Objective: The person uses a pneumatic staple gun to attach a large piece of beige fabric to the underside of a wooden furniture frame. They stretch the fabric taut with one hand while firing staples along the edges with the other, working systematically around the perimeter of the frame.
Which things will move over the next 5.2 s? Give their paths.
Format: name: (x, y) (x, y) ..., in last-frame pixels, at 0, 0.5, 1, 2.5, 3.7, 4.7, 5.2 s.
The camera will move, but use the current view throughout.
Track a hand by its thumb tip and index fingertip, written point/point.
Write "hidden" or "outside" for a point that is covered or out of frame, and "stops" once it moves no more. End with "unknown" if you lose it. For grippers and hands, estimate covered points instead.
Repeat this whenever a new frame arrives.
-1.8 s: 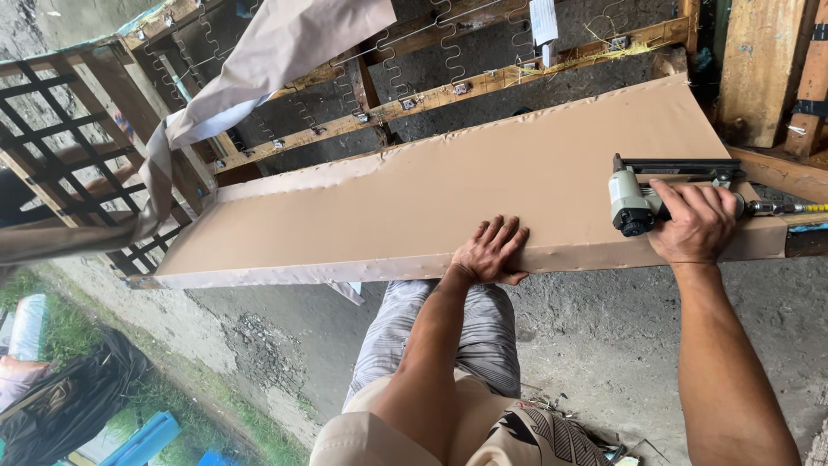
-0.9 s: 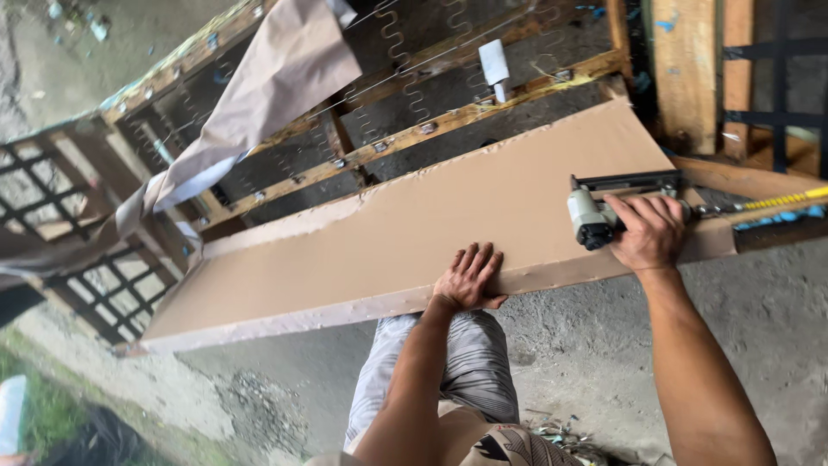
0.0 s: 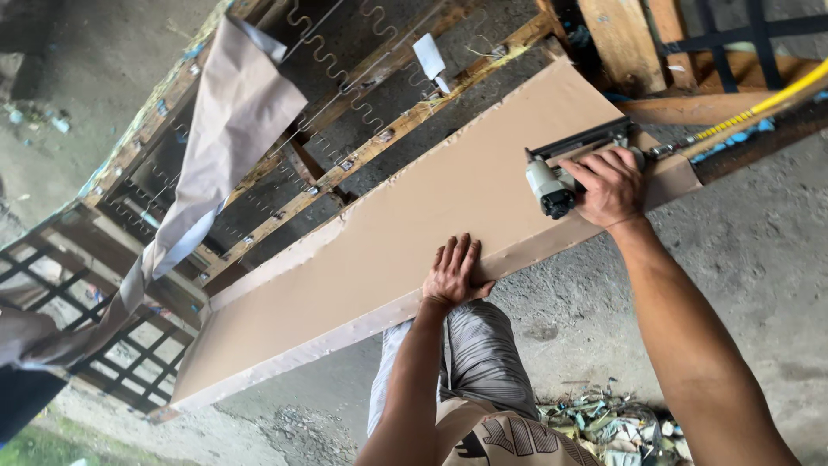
pneumatic staple gun: (572, 176) (571, 175) (572, 174) (558, 189) (506, 156) (620, 88) hidden
long beige fabric panel: (408, 246) (408, 246) (408, 246) (408, 246) (408, 246) (408, 246) (436, 235)
left hand: (494, 284)/(475, 240) (492, 284)/(474, 240) (494, 283)/(475, 239) (523, 246)/(516, 219) (653, 132)/(628, 129) (584, 149)/(564, 132) (541, 137)/(541, 141)
right hand: (568, 188)/(563, 161) (559, 190)/(563, 162) (562, 188)/(566, 159) (553, 208)/(548, 183) (514, 164)/(521, 141) (610, 78)/(618, 77) unknown

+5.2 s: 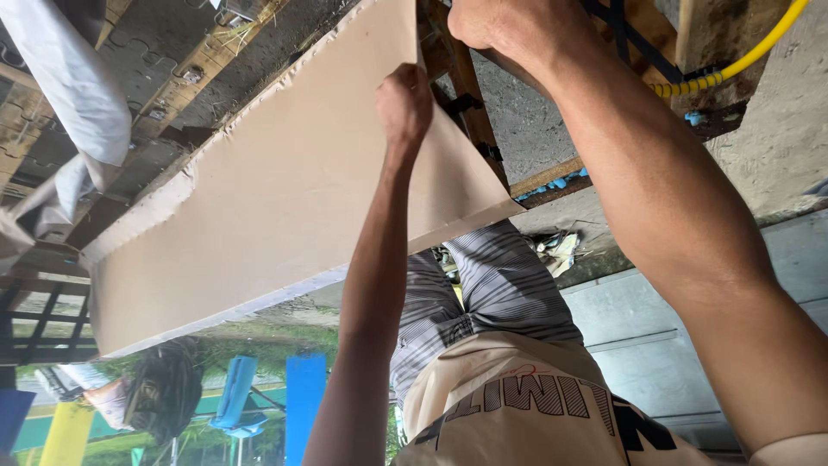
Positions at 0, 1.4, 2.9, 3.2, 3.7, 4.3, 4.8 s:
long beige fabric panel: (291, 194) (253, 230) (249, 236) stops
left hand: (421, 67)/(422, 70) (475, 68)/(464, 54) (476, 56)/(467, 47) (474, 52)/(466, 44) (478, 64)/(469, 52) (478, 64)/(468, 53) (480, 57)/(471, 50)

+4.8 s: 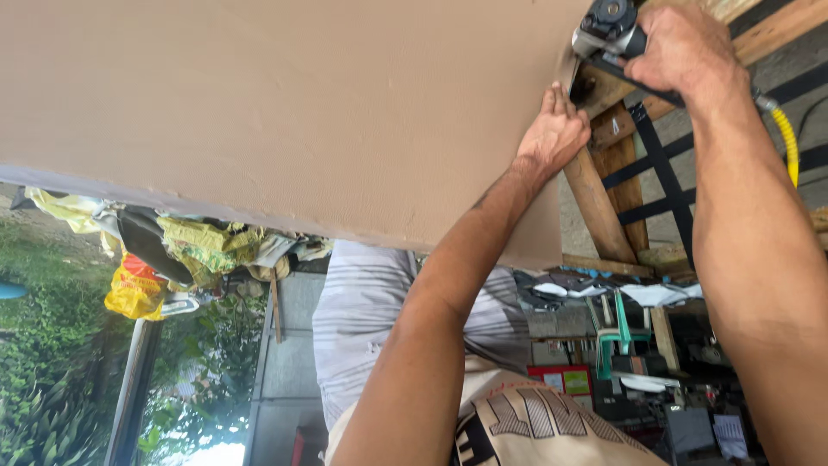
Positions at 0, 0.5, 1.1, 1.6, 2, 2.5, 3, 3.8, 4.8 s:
pneumatic staple gun: (621, 41) (615, 59) (609, 64) (607, 74) (601, 83) (603, 93) (609, 107) (610, 113) (607, 140)
long beige fabric panel: (278, 110) (281, 112) (285, 111) (284, 115) (281, 122) (273, 123) (273, 130) (273, 140) (273, 142)
left hand: (573, 124)/(566, 112) (565, 132)/(561, 115) (573, 139)/(566, 115) (574, 160)/(567, 133) (579, 197)/(564, 180) (581, 207)/(568, 187) (582, 216)/(565, 203) (584, 222)/(566, 213) (584, 243)/(575, 213)
right hand: (626, 67)/(641, 38) (619, 85)/(634, 58) (614, 89)/(625, 62) (619, 100)/(623, 65) (616, 109)/(613, 73) (620, 117)/(620, 84) (619, 132)/(624, 110) (616, 138)/(631, 117) (618, 172)/(629, 152)

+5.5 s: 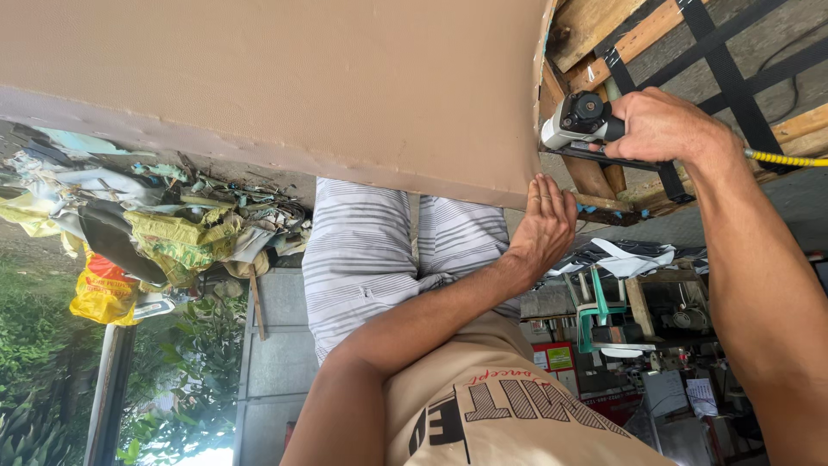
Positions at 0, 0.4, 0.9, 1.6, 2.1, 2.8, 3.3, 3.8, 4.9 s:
pneumatic staple gun: (595, 129) (598, 127) (601, 130) (609, 148) (620, 170) (644, 152) (658, 240) (639, 255) (634, 241)
long beige fabric panel: (265, 80) (269, 80) (275, 84) outside stops
left hand: (564, 222)/(562, 187) (564, 224)/(563, 191) (562, 227)/(565, 191) (547, 262)/(549, 229) (520, 268)/(521, 240) (510, 241)/(513, 217) (519, 112)/(512, 76) outside (359, 3)/outside
right hand: (608, 158)/(618, 138) (608, 155)/(623, 133) (606, 158)/(623, 140) (615, 175)/(617, 157) (628, 197)/(643, 190) (657, 189)/(668, 169) (660, 264)/(665, 214) (629, 286)/(647, 239) (625, 270)/(645, 225)

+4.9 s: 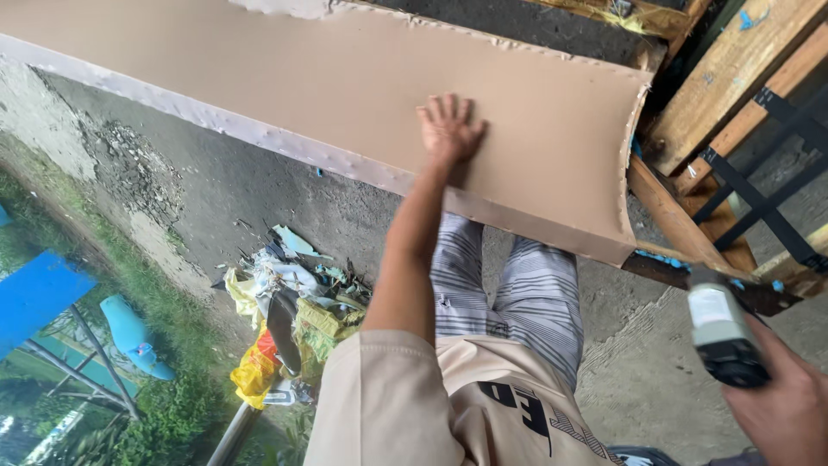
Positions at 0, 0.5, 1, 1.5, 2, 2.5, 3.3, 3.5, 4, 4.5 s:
pneumatic staple gun: (727, 330) (735, 312) (742, 296) (783, 220) (754, 162) (772, 158) (751, 144) (737, 135) (722, 126) (703, 116)
left hand: (485, 121)/(468, 96) (416, 96)/(397, 76) (532, 128)/(525, 100) (674, 198)/(674, 167) (688, 174)/(692, 151) (700, 172)/(708, 147) (700, 172)/(696, 140) (690, 174)/(687, 146) (666, 162)/(654, 125) (647, 158)/(634, 124)
right hand: (718, 364)/(739, 313) (755, 328)/(761, 309) (753, 284)/(743, 286) (796, 198)/(785, 207) (758, 142)/(756, 152) (775, 137)/(779, 149) (748, 135)/(762, 132) (733, 133)/(742, 128) (717, 122)/(723, 118) (699, 114)/(707, 106)

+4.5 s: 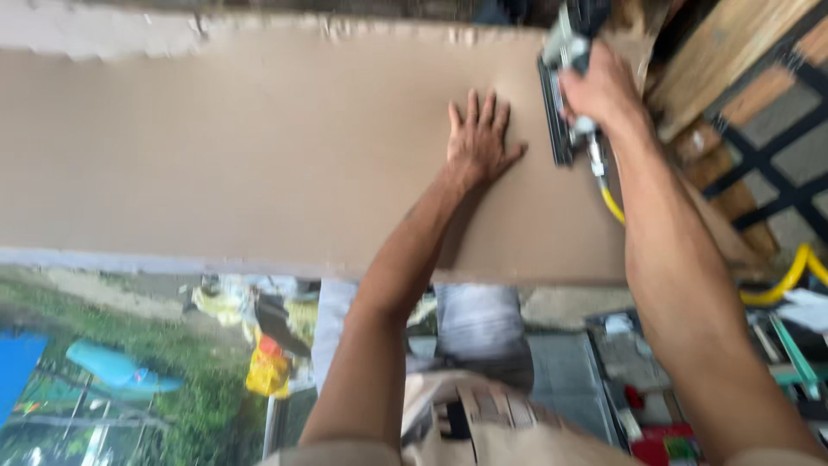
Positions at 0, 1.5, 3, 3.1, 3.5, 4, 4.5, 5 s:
pneumatic staple gun: (569, 80) (503, 51) (411, 51) (393, 50) (382, 52) (517, 67) (711, 158) (618, 222)
left hand: (525, 141)/(503, 97) (467, 95)/(436, 54) (407, 120)/(360, 80) (408, 125)/(362, 85) (401, 124)/(346, 80) (412, 117)/(363, 78) (367, 133)/(324, 102) (372, 122)/(351, 105)
right hand: (564, 82)/(572, 64) (496, 40)/(509, 16) (402, 47)/(409, 30) (387, 52)/(395, 40) (375, 54)/(381, 35) (508, 70)/(517, 50) (698, 186)/(717, 183) (617, 244)/(640, 209)

